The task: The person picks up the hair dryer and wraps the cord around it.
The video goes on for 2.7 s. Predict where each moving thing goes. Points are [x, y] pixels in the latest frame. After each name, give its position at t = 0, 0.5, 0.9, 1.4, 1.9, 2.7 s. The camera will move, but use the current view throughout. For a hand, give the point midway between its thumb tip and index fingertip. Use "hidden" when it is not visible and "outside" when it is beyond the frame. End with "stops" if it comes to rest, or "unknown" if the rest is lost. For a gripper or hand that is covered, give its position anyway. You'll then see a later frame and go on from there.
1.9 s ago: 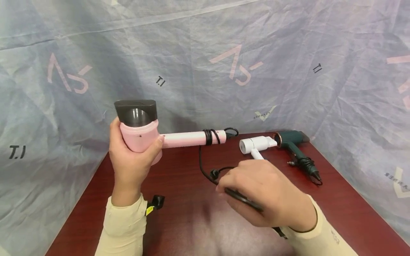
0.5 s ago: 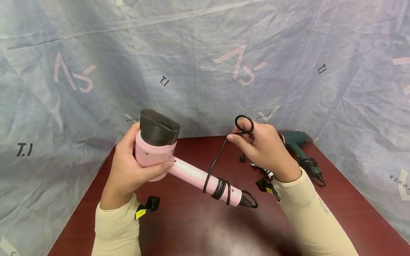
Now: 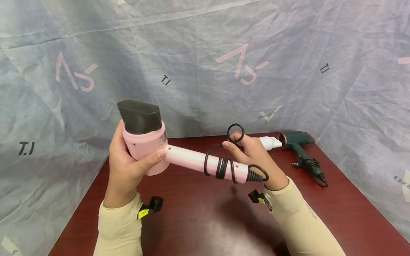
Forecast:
pink hair dryer: [163, 149] [141, 132] [127, 129] [133, 130] [145, 131] hidden
black power cord of the pink hair dryer: [220, 161] [211, 128] [198, 128] [200, 139] [208, 140] hidden
left hand: [155, 135] [134, 121] [114, 118] [121, 119] [136, 120] unknown
right hand: [228, 147] [226, 159] [221, 177] [226, 205] [221, 222] unknown

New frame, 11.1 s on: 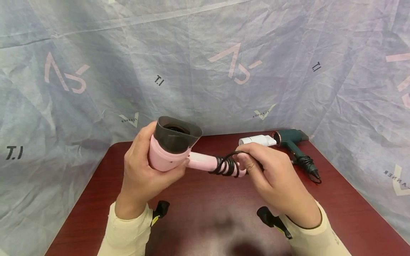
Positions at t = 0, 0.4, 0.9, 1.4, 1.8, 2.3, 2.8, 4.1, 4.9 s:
pink hair dryer: [181, 154] [182, 164] [174, 163] [164, 155] [159, 146] [161, 144] [175, 147] [187, 157] [218, 165]
black power cord of the pink hair dryer: [228, 165] [229, 184] [232, 185] [231, 169] [223, 150] [219, 142] [218, 155] hidden [232, 197]
left hand: [174, 142] [178, 151] [170, 149] [156, 141] [151, 133] [153, 131] [171, 135] [187, 154] [186, 147]
right hand: [237, 158] [235, 155] [226, 155] [217, 164] [209, 176] [204, 169] [217, 160] [197, 182] [220, 174]

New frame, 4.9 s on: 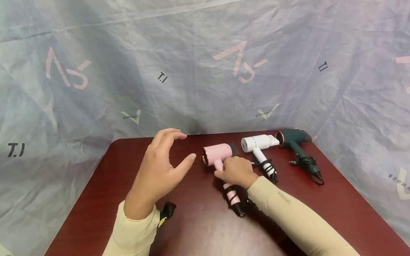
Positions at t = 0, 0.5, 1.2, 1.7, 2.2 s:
pink hair dryer: [221, 164] [223, 156] [222, 156] [223, 155] hidden
black power cord of the pink hair dryer: [234, 197] [231, 185] [231, 184] [231, 183] hidden
left hand: [190, 147] [194, 151] [196, 154] [200, 157] unknown
right hand: [222, 174] [223, 163] stops

